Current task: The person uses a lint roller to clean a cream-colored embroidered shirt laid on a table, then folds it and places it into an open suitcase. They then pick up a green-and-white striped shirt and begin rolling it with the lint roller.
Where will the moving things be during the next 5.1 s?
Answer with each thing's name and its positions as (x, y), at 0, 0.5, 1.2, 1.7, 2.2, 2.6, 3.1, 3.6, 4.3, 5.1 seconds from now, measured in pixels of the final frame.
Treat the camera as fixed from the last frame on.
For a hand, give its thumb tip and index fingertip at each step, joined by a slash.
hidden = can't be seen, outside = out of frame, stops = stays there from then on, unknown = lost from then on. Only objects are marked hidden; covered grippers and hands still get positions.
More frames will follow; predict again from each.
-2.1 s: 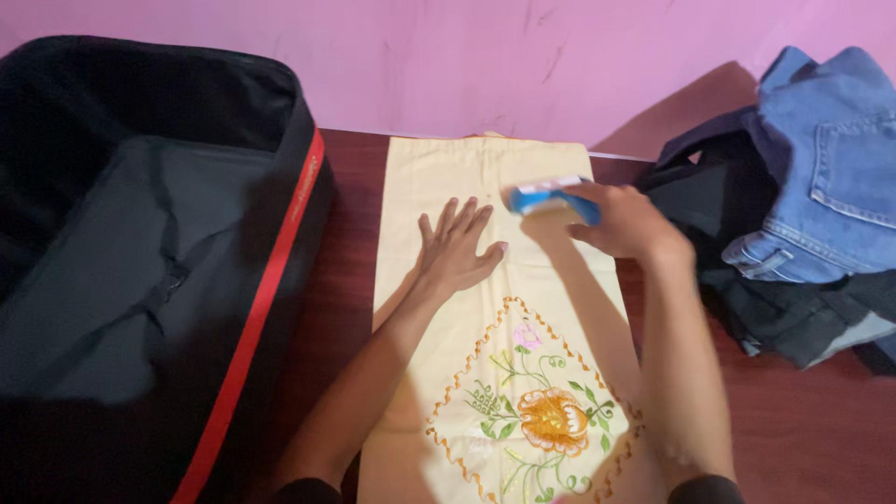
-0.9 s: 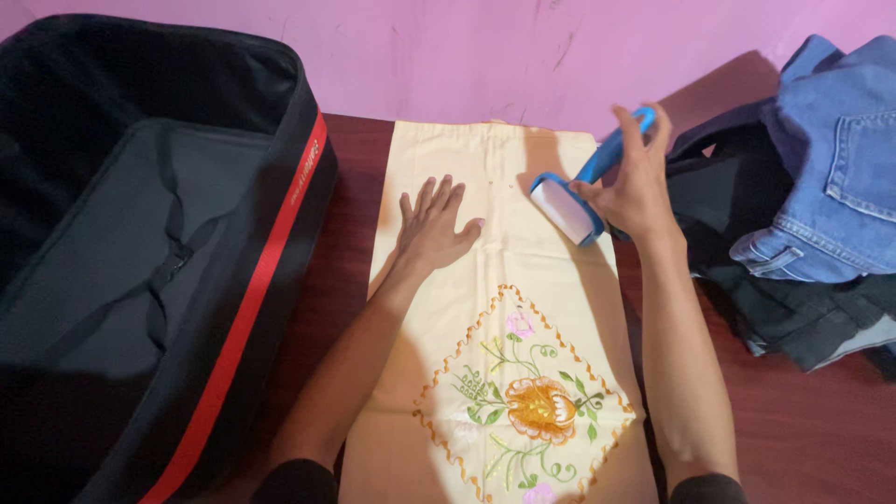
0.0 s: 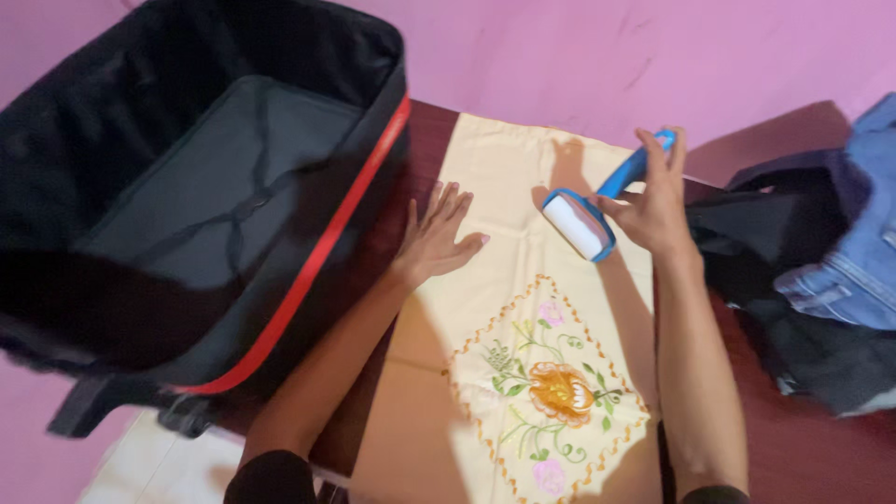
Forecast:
blue lint roller: (591, 210) (537, 225) (532, 167) (518, 149) (498, 163) (507, 167) (521, 160) (544, 168) (594, 183) (620, 192)
left hand: (483, 241)/(467, 194) (471, 241)/(458, 200) (473, 242)/(458, 199) (470, 243)/(450, 198) (466, 246)/(448, 202) (466, 245)/(447, 202) (466, 245)/(448, 201) (473, 251)/(462, 209) (466, 251)/(457, 211) (462, 247)/(457, 206)
right hand: (594, 202)/(638, 131) (545, 210)/(559, 135) (534, 154)/(545, 87) (526, 139)/(559, 79) (505, 152)/(536, 90) (513, 155)/(536, 87) (527, 153)/(546, 86) (545, 163)/(571, 97) (595, 185)/(619, 117) (622, 187)/(644, 119)

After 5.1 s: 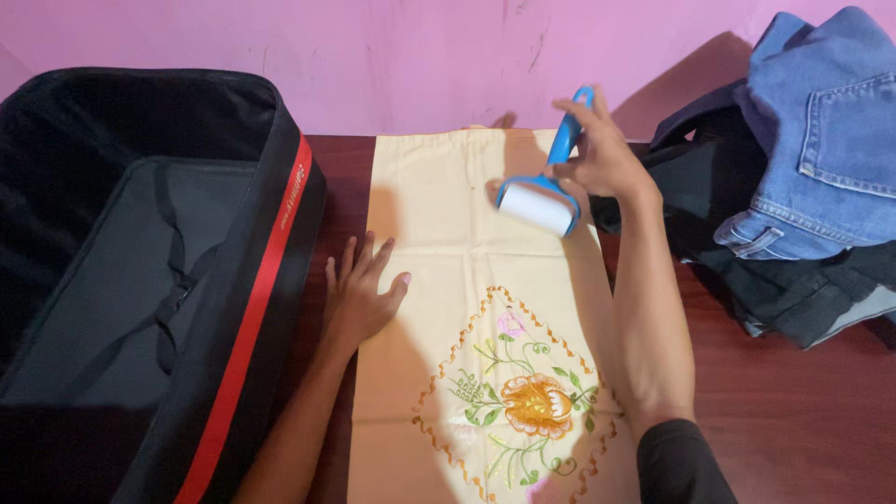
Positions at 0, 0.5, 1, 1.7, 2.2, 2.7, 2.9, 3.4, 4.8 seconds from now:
blue lint roller: (547, 182) (523, 185) (485, 232) (458, 253) (506, 234) (558, 271) (571, 241) (562, 269) (457, 277)
right hand: (549, 176)/(549, 103) (529, 181)/(528, 110) (487, 219)/(469, 151) (463, 237)/(433, 172) (507, 235)/(503, 165) (564, 259)/(559, 190) (574, 243)/(576, 174) (568, 256)/(557, 192) (464, 266)/(435, 206)

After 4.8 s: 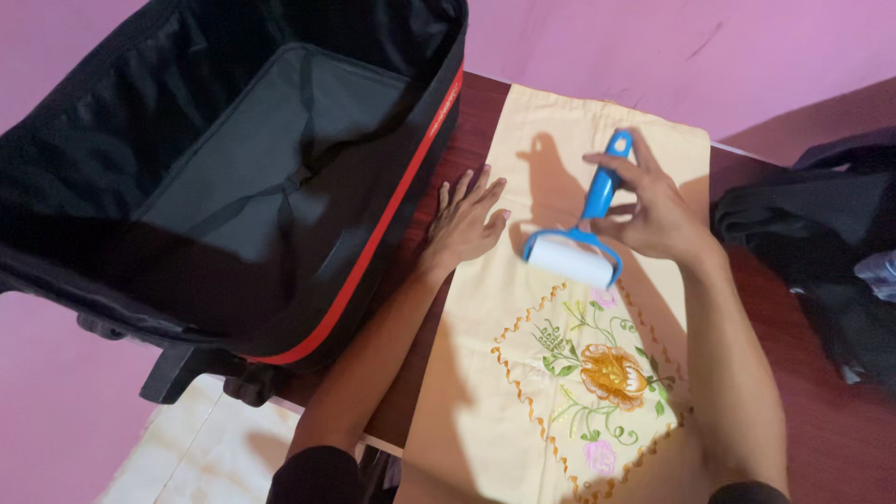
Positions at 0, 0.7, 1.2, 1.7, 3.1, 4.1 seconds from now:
blue lint roller: (581, 234) (588, 256) (684, 309) (700, 411) (697, 432) outside
left hand: (506, 216)/(503, 179) (499, 213)/(499, 185) (514, 228)/(515, 199) (610, 371)/(625, 335) (549, 458)/(591, 379) (639, 470)/(667, 397)
right hand: (589, 227)/(585, 160) (599, 250)/(592, 175) (695, 312)/(719, 245) (722, 410)/(746, 337) (699, 448)/(763, 393) outside

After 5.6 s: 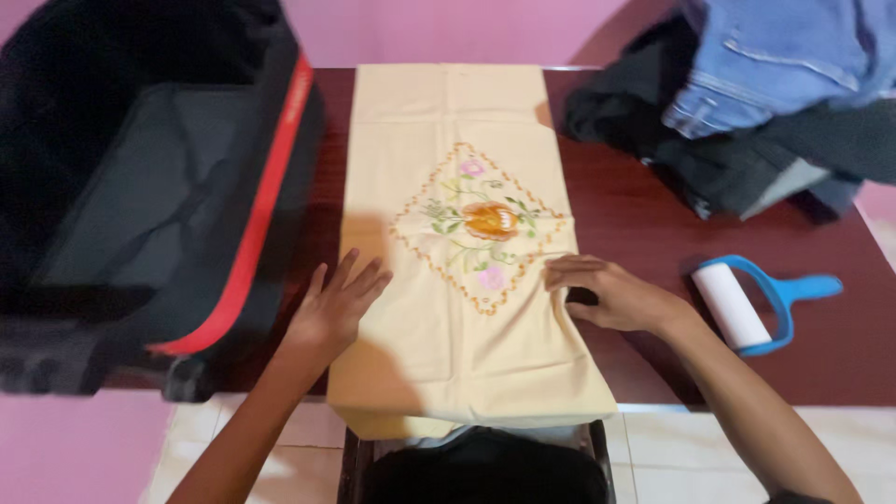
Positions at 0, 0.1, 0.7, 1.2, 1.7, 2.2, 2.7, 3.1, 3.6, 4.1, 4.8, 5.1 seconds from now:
cream embroidered cloth: (462, 245) (462, 245) (467, 244) (458, 221) (463, 224) (452, 175) (454, 211) (454, 220) (450, 185) (454, 207) stops
left hand: (353, 309)/(387, 273) (341, 322)/(375, 283) (403, 320)/(404, 307) (381, 237)/(404, 207) (398, 291)/(397, 286) (407, 217)/(403, 165) (397, 299)/(411, 259) (386, 318)/(401, 295) (376, 71)/(346, 31) (425, 200)/(411, 160) (378, 324)/(385, 307) (370, 288)/(372, 280)
right hand: (570, 308)/(550, 289) (563, 291)/(548, 277) (571, 308)/(546, 291) (570, 243)/(550, 209) (575, 297)/(561, 292) (550, 205)/(545, 152) (554, 228)/(542, 226) (534, 234)/(523, 222) (530, 62)/(555, 34) (505, 184)/(509, 152) (553, 322)/(517, 282) (591, 283)/(581, 284)

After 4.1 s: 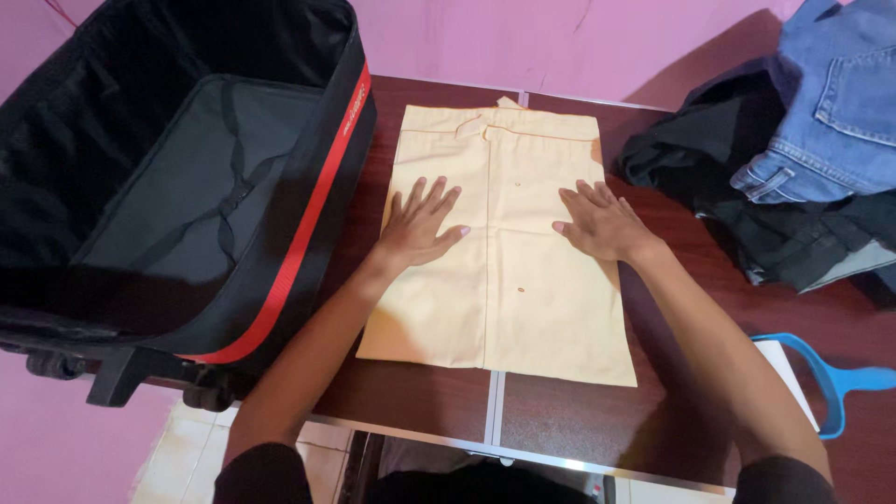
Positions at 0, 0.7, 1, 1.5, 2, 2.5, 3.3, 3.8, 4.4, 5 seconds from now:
cream embroidered cloth: (498, 244) (500, 250) (504, 259) (513, 206) (507, 202) (512, 244) (513, 237) (503, 229) (512, 248) (474, 239)
left hand: (469, 233)/(460, 188) (407, 365)/(416, 348) (408, 337)/(411, 329) (433, 150)/(426, 141) (461, 188)/(460, 159) (447, 242)/(464, 220) (453, 258)/(451, 259) (469, 244)/(472, 197) (491, 302)/(477, 236) (460, 295)/(461, 266)
right hand: (556, 228)/(563, 192) (593, 392)/(559, 342) (644, 362)/(631, 359) (591, 156)/(599, 150) (504, 249)/(493, 200) (573, 229)/(548, 209) (601, 268)/(591, 265) (532, 257)/(550, 205) (571, 274)/(534, 233) (508, 310)/(501, 252)

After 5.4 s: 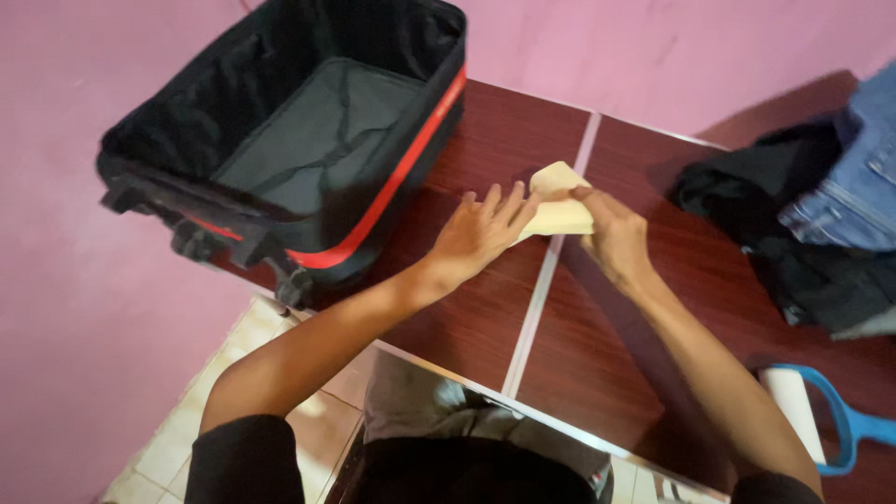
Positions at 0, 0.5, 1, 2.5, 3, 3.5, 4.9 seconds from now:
cream embroidered cloth: (549, 210) (517, 19) (362, 17) (326, 106) stops
blue denim jeans: (854, 182) (854, 182) (854, 182) (854, 182) (854, 182) (854, 182) outside
left hand: (513, 221)/(531, 189) (443, 32)/outside (317, 22)/outside (382, 97)/(367, 51) (565, 176)/(581, 110) (711, 242)/(741, 181) (669, 172)/(694, 122)
right hand: (586, 222)/(574, 194) outside outside (404, 16)/outside (674, 140)/(707, 93) (852, 220)/outside outside/(862, 102)

